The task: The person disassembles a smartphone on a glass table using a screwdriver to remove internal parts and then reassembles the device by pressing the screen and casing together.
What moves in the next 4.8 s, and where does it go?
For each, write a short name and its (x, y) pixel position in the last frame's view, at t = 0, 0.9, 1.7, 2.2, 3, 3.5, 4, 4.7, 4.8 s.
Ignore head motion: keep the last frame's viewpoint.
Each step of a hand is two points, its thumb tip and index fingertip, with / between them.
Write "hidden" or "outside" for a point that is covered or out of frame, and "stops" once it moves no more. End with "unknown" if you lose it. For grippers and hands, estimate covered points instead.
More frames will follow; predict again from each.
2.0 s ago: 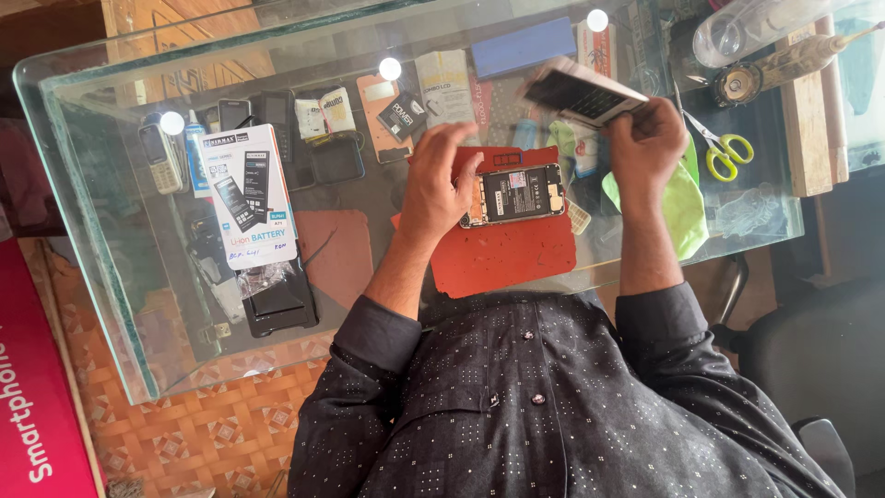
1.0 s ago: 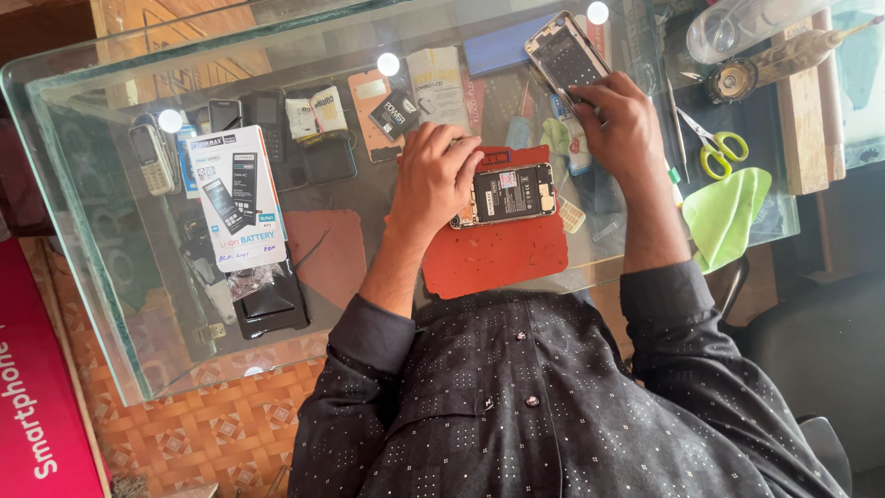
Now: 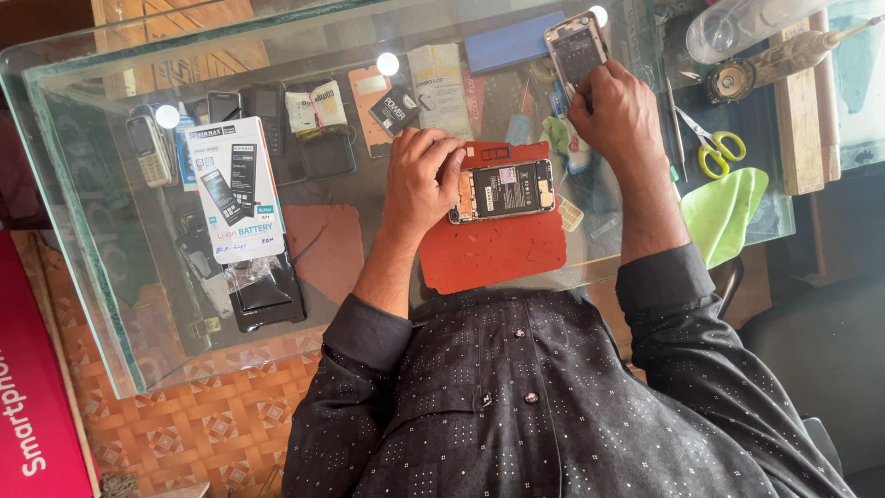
rose-gold phone back cover: (579, 64) (608, 72) stops
green cleaning cloth: (723, 214) (723, 214) (700, 232) (638, 338) (639, 155) stops
left hand: (461, 151)/(460, 144) (460, 144)/(459, 137) (454, 139)/(457, 132) (452, 138)/(455, 132) (464, 182)/(465, 186) (526, 245)/(526, 255) (522, 225)/(527, 230) (498, 218)/(493, 216) (498, 221)/(472, 183)
right hand: (579, 95)/(589, 96) (652, 256)/(641, 251) (750, 238)/(742, 239) (648, 295)/(636, 309) (592, 267)/(597, 267) (542, 236)/(547, 231) (543, 229)/(536, 216) (522, 211)/(526, 202) (534, 200)/(538, 192)

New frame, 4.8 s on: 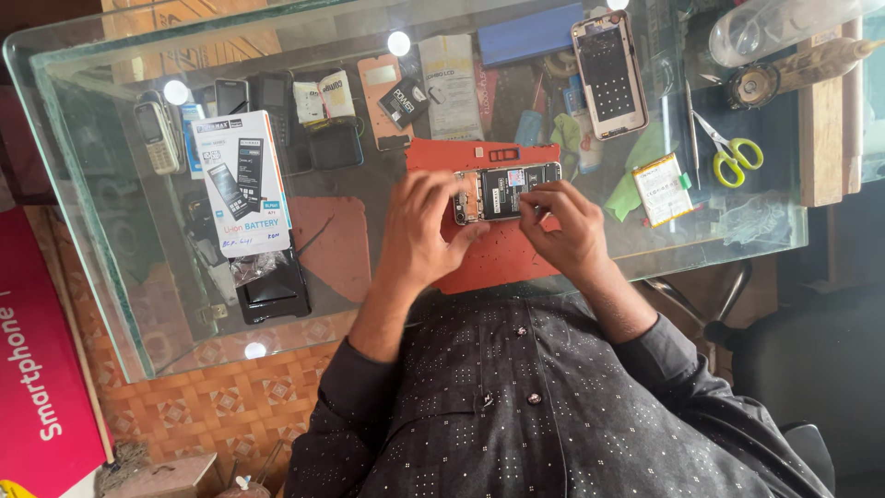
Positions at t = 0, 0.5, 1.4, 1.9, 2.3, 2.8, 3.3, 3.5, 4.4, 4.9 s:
left hand: (486, 225)/(461, 185) (493, 245)/(470, 186) (494, 244)/(472, 193) (489, 241)/(476, 190) (498, 174)/(493, 155) (534, 121)/(527, 125) (540, 119)/(532, 115) (547, 129)/(531, 114) (530, 115)/(520, 110) (531, 117)/(520, 109)
right hand: (525, 203)/(529, 197) (497, 209)/(499, 210) (499, 219)/(486, 196) (496, 229)/(483, 196) (686, 147)/(700, 124) (764, 133)/(764, 121) (785, 111)/(781, 106) outside outside outside

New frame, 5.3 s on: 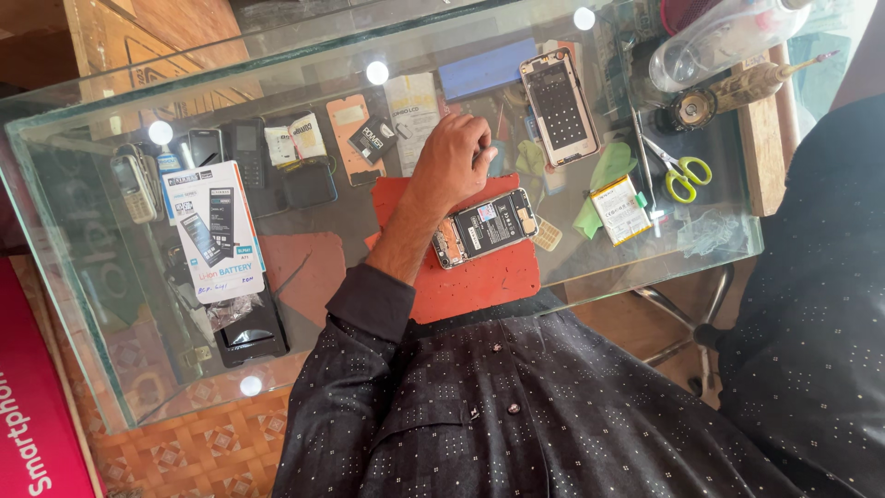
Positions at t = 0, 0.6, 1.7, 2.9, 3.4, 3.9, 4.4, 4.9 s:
orange precision screwdriver: hidden hidden hidden hidden hidden (577, 299) (516, 270) (505, 262)
left hand: (493, 151)/(481, 146) (491, 151)/(480, 146) (538, 181)/(542, 170) (389, 371)/(413, 386) (512, 171)/(504, 170) (515, 154)/(511, 154) (442, 263)/(435, 254) (469, 270)/(437, 251)
right hand: (810, 164)/(817, 148) (812, 179)/(820, 160) (641, 279)/(632, 278) (612, 202)/(620, 183) (595, 256)/(593, 233) (603, 314)/(580, 292) (514, 275)/(529, 259) (497, 269)/(535, 255)

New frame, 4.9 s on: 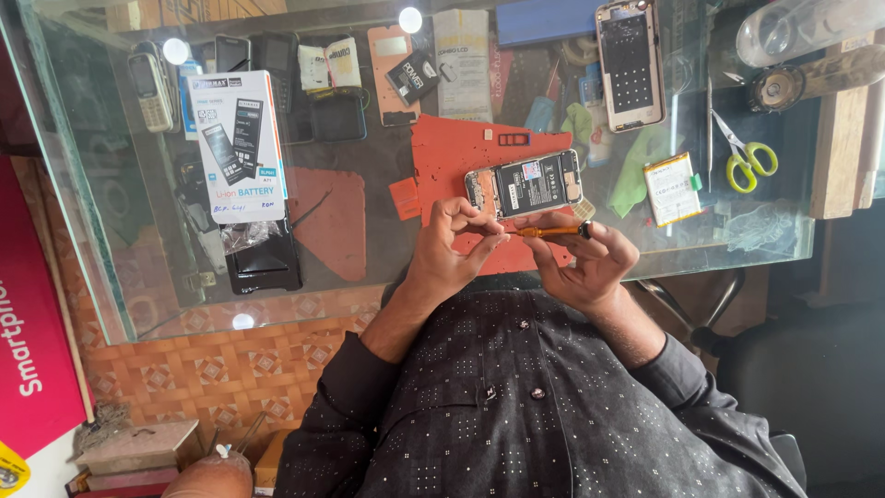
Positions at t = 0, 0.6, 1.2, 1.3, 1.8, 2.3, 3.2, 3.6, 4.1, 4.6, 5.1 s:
orange precision screwdriver: (549, 231) (546, 241) (532, 240) (528, 233) (520, 195) stops
left hand: (501, 236)/(471, 211) (506, 241)/(476, 217) (503, 232)/(480, 213) (504, 227)/(483, 208) (482, 200)/(489, 179) (473, 205)/(486, 180) (473, 198)/(483, 176) (461, 192)/(469, 172) (475, 208)/(491, 190) stops
right hand: (535, 238)/(588, 227) (530, 246)/(588, 242) (520, 244)/(552, 239) (519, 235)/(543, 230) (518, 202)/(539, 184) (516, 200)/(532, 180) (512, 202)/(527, 183) stops

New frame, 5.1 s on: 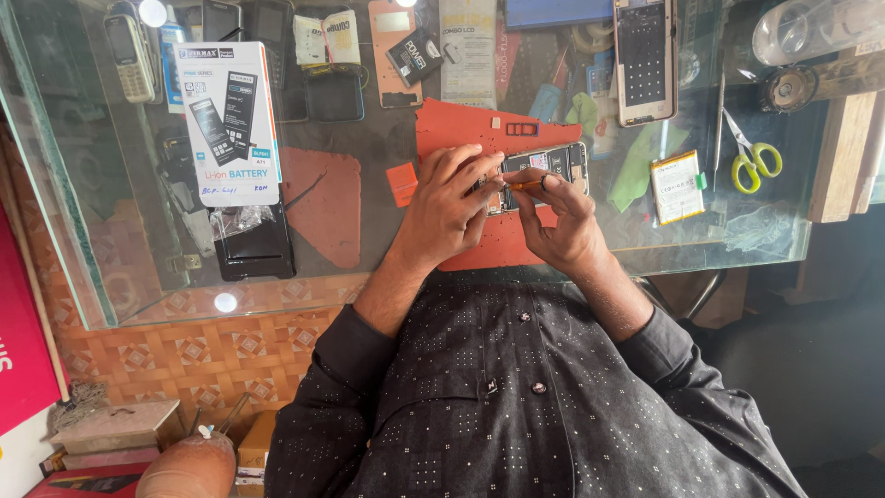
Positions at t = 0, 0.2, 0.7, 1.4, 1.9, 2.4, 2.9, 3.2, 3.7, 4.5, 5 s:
orange precision screwdriver: (527, 184) (532, 181) (518, 187) (522, 182) (518, 182) (520, 188) (518, 185) (534, 184) (671, 181) (660, 190) (642, 189)
left hand: (487, 197)/(504, 179) (486, 196)/(503, 177) (483, 198)/(500, 178) (483, 196)/(500, 176) (482, 196)/(500, 178) (480, 198)/(500, 177) (481, 193)/(499, 174) (528, 119)/(538, 108) (569, 83)/(568, 81) (557, 94)/(555, 89) (518, 137)/(502, 106)
right hand: (520, 194)/(546, 177) (515, 189)/(552, 175) (514, 194)/(536, 181) (510, 185)/(543, 173) (511, 189)/(539, 179) (511, 194)/(539, 183) (506, 188)/(536, 182) (521, 186)/(551, 176) (635, 187)/(699, 179) (630, 194)/(695, 189) (611, 200)/(683, 192)

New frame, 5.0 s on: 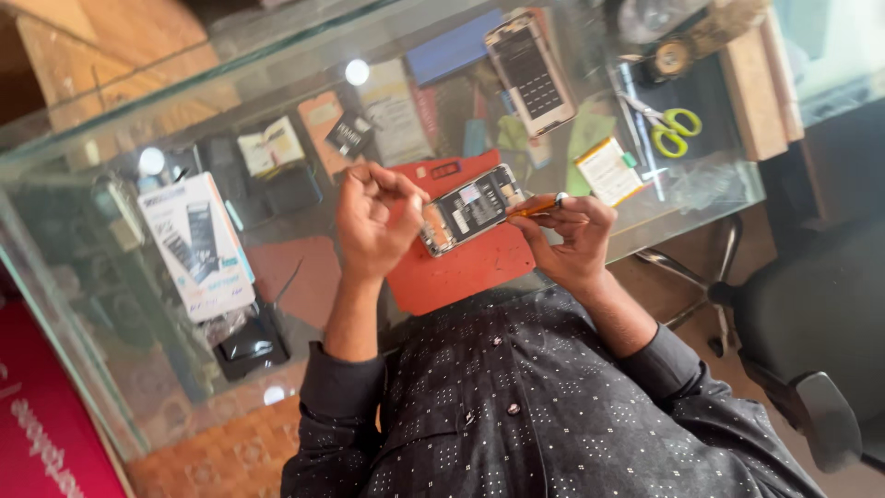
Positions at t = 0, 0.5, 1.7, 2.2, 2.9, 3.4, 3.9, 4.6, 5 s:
orange precision screwdriver: (536, 208) (485, 253) (461, 248) (452, 242) (441, 248) (443, 244) stops
left hand: (416, 198)/(390, 179) (448, 262)/(415, 249) (436, 257)/(400, 250) (433, 252)/(397, 246) (443, 251)/(411, 235) (423, 259)/(411, 237) (421, 259)/(407, 237) (433, 244)/(403, 208) (434, 244)/(404, 208)
right hand: (520, 222)/(565, 202) (473, 258)/(520, 251) (452, 256)/(486, 246) (447, 250)/(475, 239) (448, 250)/(452, 245) (450, 247)/(453, 239) (449, 246)/(450, 238) (448, 248)/(447, 240) (447, 249)/(456, 233)

